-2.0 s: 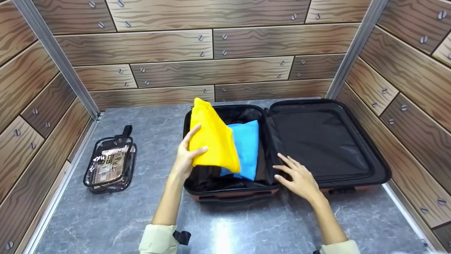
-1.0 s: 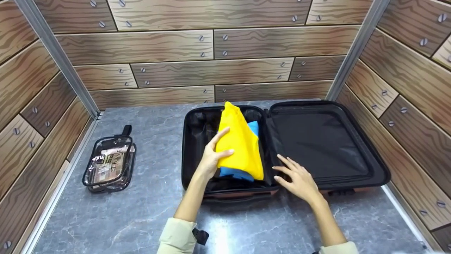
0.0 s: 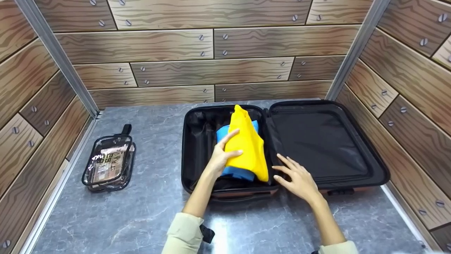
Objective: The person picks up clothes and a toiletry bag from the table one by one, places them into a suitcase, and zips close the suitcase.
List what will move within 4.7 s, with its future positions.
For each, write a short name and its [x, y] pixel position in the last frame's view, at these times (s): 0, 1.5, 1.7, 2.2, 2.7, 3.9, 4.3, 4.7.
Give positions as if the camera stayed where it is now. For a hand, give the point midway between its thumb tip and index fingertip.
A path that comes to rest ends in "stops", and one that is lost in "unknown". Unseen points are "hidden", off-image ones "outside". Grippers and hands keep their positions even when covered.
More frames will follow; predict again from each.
folded yellow garment: [246, 145] [242, 156] stops
left hand: [247, 143] [232, 156] [231, 158] [229, 160] [225, 158] [165, 149] [127, 158] [104, 173]

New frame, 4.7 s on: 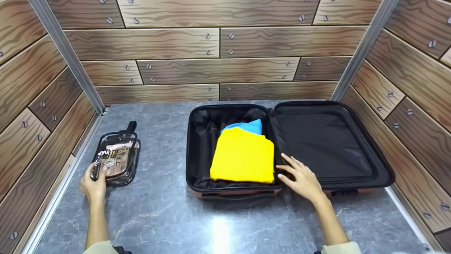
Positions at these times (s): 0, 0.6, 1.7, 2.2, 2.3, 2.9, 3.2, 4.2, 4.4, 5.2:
clear toiletry bag with black trim: [116, 159] [115, 158] [124, 161] [127, 160] [128, 160] [134, 159] [137, 156] [153, 144] [156, 142] [175, 139]
left hand: [110, 168] [112, 171] [125, 174] [128, 171] [129, 171] [133, 170] [136, 167] [150, 158] [151, 157] [168, 154]

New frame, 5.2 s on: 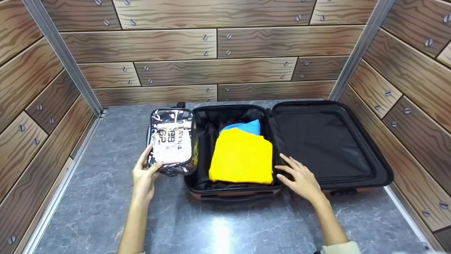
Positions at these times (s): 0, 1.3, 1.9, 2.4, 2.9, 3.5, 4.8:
clear toiletry bag with black trim: [173, 140] [204, 139] [216, 139] [228, 140] [235, 142] [234, 146] [232, 147]
left hand: [166, 155] [197, 151] [209, 150] [220, 149] [228, 150] [227, 154] [219, 152]

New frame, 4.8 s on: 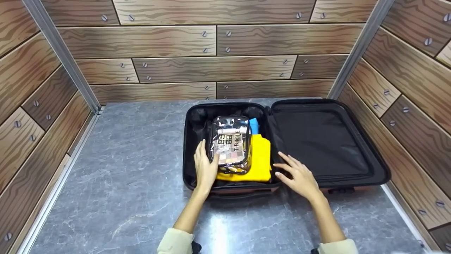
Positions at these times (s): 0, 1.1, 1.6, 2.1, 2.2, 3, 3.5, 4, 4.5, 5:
rose-gold hard-shell suitcase with black lining: [287, 147] [287, 147] [287, 147] [287, 148] [288, 148] [288, 147] [292, 144] [294, 138] [291, 133] [287, 130]
left hand: [217, 149] [204, 173] stops

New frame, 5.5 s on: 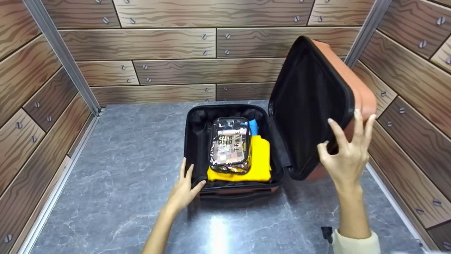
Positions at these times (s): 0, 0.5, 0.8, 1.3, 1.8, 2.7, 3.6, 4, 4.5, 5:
rose-gold hard-shell suitcase with black lining: [281, 129] [274, 128] [271, 128] [265, 127] [260, 127] [246, 129] [239, 135] [238, 139] stops
right hand: [332, 134] [314, 135] [305, 137] [290, 141] [277, 145] [252, 147] [228, 171] [223, 182] [218, 183] [219, 184]

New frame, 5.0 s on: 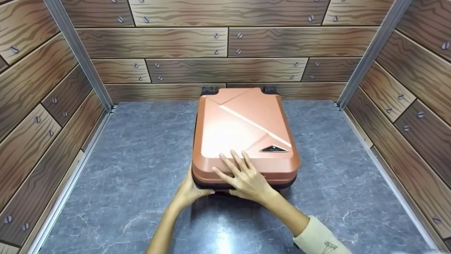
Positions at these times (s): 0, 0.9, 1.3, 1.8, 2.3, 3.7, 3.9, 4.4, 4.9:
left hand: [212, 176] [210, 173] [247, 175] [261, 181] [260, 180] [283, 177] [302, 172] stops
right hand: [227, 184] [242, 174] [297, 152] [305, 163] [303, 170] [304, 175] [304, 174] [305, 173] [304, 177]

